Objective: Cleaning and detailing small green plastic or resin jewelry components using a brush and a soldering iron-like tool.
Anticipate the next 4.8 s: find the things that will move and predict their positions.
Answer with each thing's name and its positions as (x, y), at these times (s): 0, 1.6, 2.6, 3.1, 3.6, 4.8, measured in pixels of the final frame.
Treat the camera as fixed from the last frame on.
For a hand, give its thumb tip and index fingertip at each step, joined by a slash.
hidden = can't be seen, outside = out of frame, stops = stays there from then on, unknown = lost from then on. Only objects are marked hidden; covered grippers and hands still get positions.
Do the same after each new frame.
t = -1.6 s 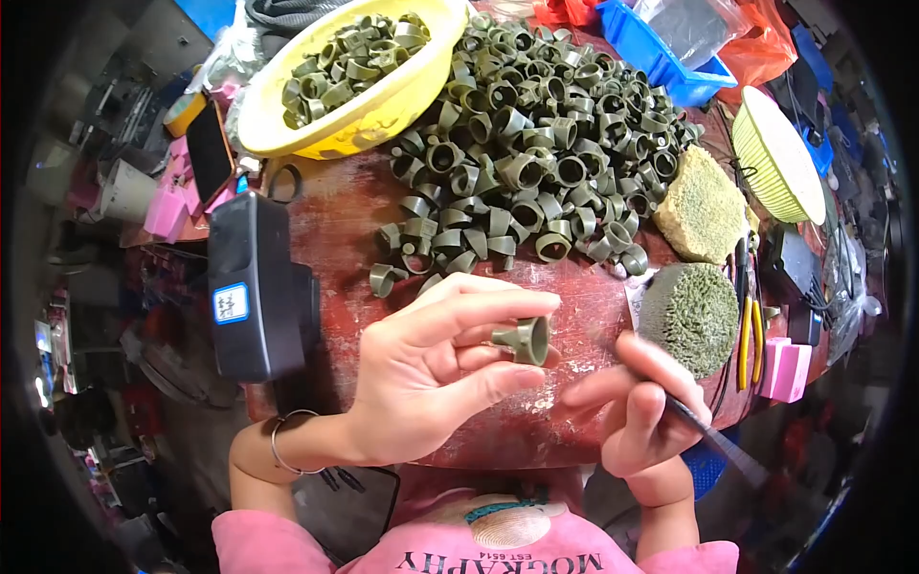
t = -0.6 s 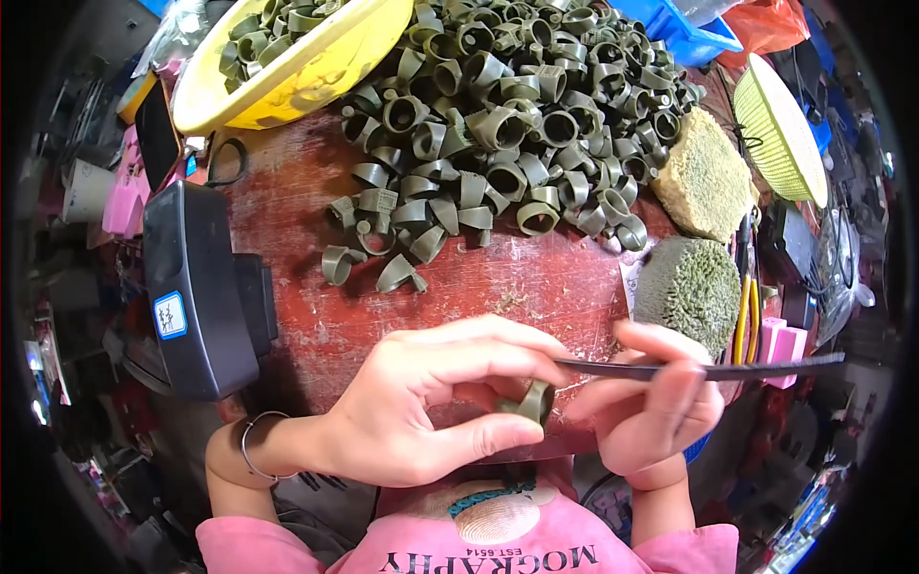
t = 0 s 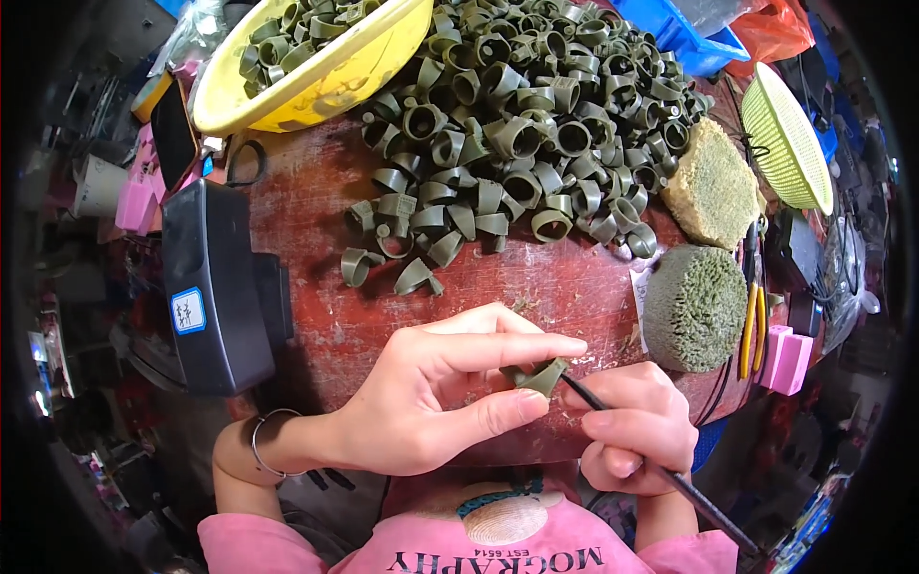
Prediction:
green wax ring with square studded face: (540, 379) (523, 366) (535, 366) (540, 370) (540, 372) (544, 378)
thin black carving knife: (658, 465) (648, 406) (656, 431) (642, 437) (641, 437) (632, 440)
left hand: (541, 412)/(567, 347) (521, 391)/(556, 328) (526, 387)/(546, 320) (515, 386)/(541, 324) (505, 385)/(539, 328) (521, 397)/(543, 341)
right hand: (570, 452)/(584, 409) (598, 383)/(589, 344) (627, 435)/(629, 397) (619, 442)/(621, 402) (637, 444)/(614, 399) (608, 466)/(608, 400)

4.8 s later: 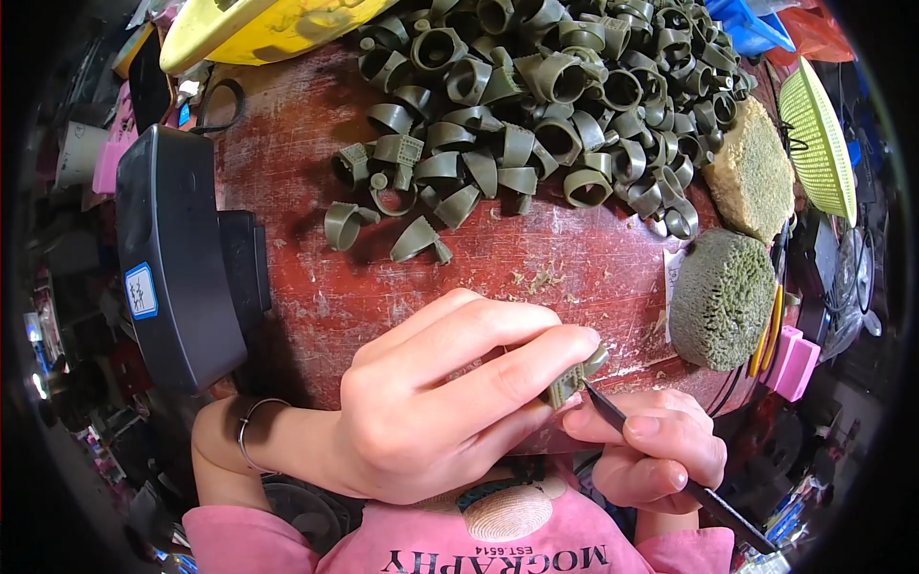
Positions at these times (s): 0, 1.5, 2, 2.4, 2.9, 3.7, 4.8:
left hand: (540, 395)/(579, 336) (546, 400)/(576, 338) (553, 405)/(584, 342) (554, 403)/(586, 344) (552, 400)/(585, 342) (551, 398)/(586, 344) (557, 405)/(585, 347)
right hand: (645, 496)/(652, 418) (670, 470)/(654, 417) (659, 481)/(656, 411) (658, 485)/(660, 411) (649, 489)/(657, 412) (655, 480)/(657, 406) (667, 476)/(646, 417)

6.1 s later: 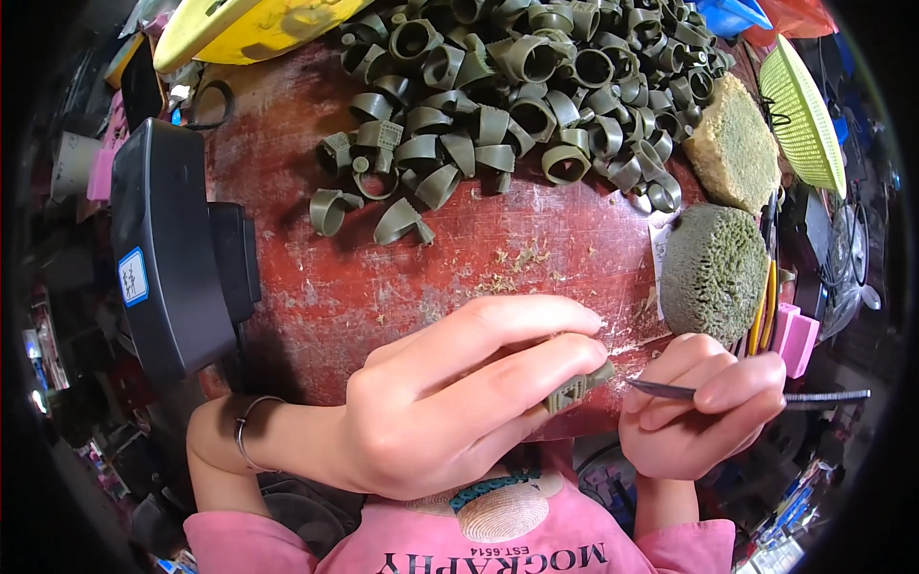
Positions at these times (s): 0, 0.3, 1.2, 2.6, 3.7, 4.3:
green wax ring with square studded face: (574, 389) (577, 386) (550, 353) (470, 329) (477, 343) (475, 313)
green wax ring with square studded face: (663, 194) (663, 194) (663, 194) (556, 325) (570, 342) (559, 324)
thin black carving knife: (747, 397) (732, 434) (750, 344) (718, 410) (716, 418) (748, 420)
left hand: (559, 394)/(587, 350) (556, 386)/(587, 344) (546, 384)/(574, 329) (545, 365)/(566, 271) (578, 393)/(585, 304) (558, 379)/(582, 286)
right hand: (784, 413)/(712, 382) (751, 461)/(696, 415) (719, 274)/(701, 250) (644, 413)/(618, 360) (627, 404)/(642, 370) (699, 443)/(660, 383)

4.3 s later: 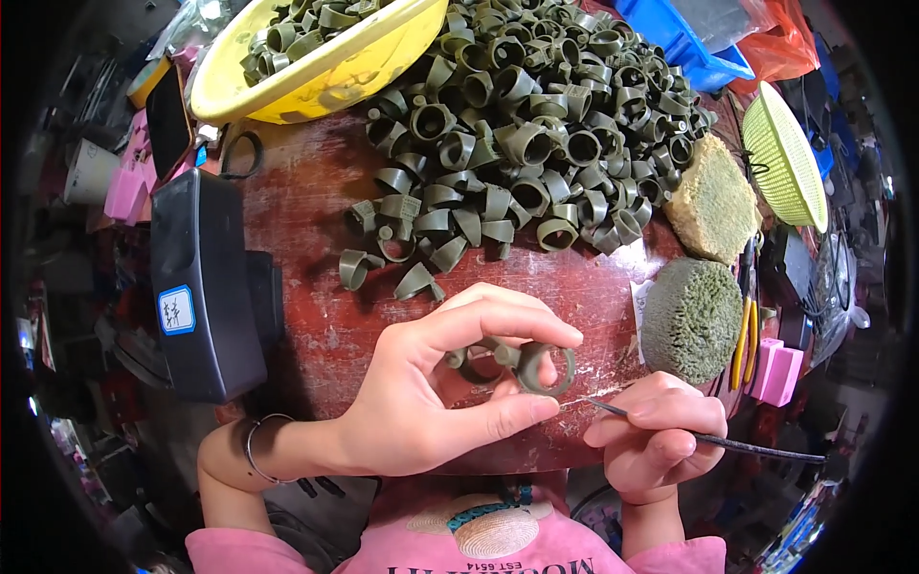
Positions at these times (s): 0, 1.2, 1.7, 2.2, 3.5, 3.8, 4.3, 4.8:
green wax ring with square studded face: (477, 359) (469, 394) (466, 408) (471, 386) (437, 353) (433, 405) (431, 417) (434, 415)
green wax ring with square studded face: (544, 367) (545, 390) (555, 404) (553, 398) (519, 320) (532, 364) (532, 376) (537, 373)
green wax ring with stem: (557, 234) (557, 234) (557, 234) (557, 234) (553, 237) (548, 250) (538, 281) (531, 291)
green wax ring with stem: hidden hidden hidden hidden hidden (560, 232) (550, 256) (542, 262)
thin black carving knife: (704, 438) (618, 417) (621, 407) (622, 406) (599, 342) (582, 330) (575, 344) (568, 351)
left hand: (543, 410)/(561, 337) (537, 403)/(557, 351) (546, 430)/(552, 365) (541, 425)/(530, 355) (509, 340)/(530, 361) (527, 401)/(541, 381) (537, 422)/(538, 396) (542, 421)/(541, 393)
right hand: (660, 456)/(628, 412) (549, 411)/(575, 373) (564, 411)/(580, 376) (564, 411)/(582, 377) (576, 274)/(577, 237) (566, 272)/(579, 241) (565, 294)/(577, 277) (555, 304)/(569, 286)

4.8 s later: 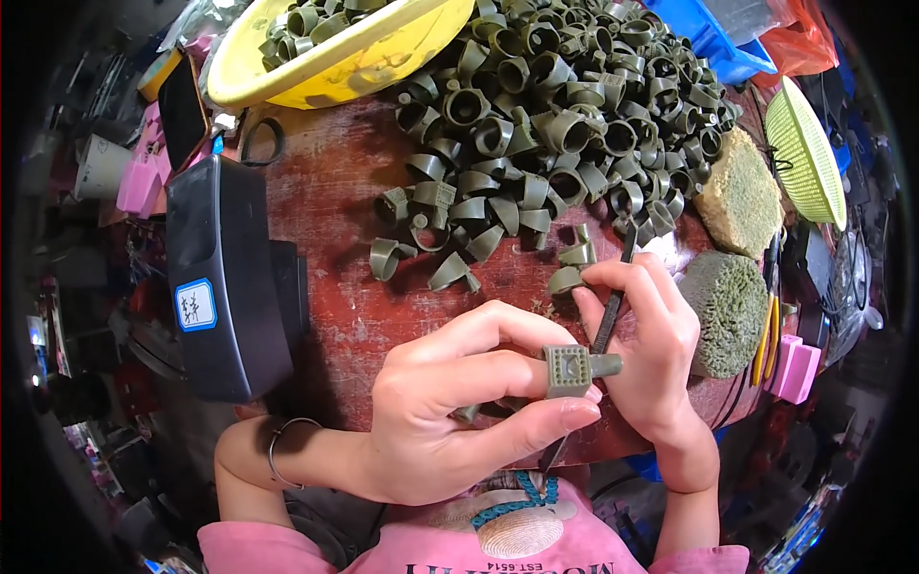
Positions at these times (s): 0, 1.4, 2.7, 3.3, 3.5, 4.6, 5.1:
green wax ring with square studded face: (470, 413) (517, 382) (529, 375) stops
green wax ring with square studded face: (572, 369) (555, 378) (563, 379) stops
green wax ring with stem: (564, 283) (591, 275) stops
thin black carving knife: (600, 344) (706, 443) (636, 480) stops
black soldering iron: (770, 267) (705, 396) (614, 446) stops
left hand: (581, 419)/(578, 390) (559, 399)/(560, 354) (552, 405)/(562, 356) stops
right hand: (587, 296)/(603, 278) (680, 403)/(714, 417) (579, 463)/(626, 450) stops

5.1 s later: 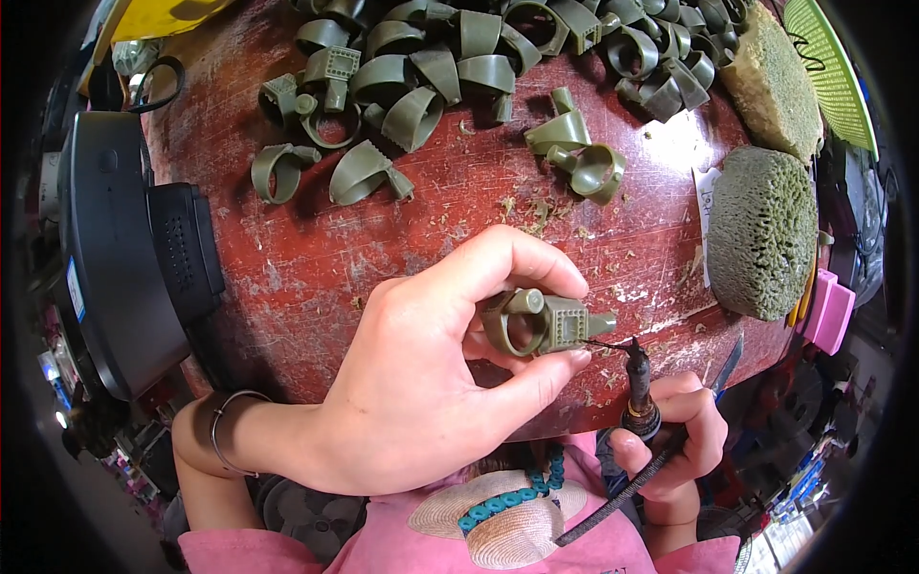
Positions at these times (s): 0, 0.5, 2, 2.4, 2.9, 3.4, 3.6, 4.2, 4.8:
black soldering iron: (640, 409) (640, 408) (642, 411) (649, 415) (645, 419) (645, 419) (645, 418) (632, 422) (661, 417)
right hand: (593, 437)/(651, 412) (591, 437)/(650, 413) (593, 437)/(654, 413) (594, 441)/(658, 414) (589, 445)/(656, 417) (589, 446)/(656, 416) (590, 445)/(654, 416) (582, 444)/(644, 421) (610, 440)/(673, 406)

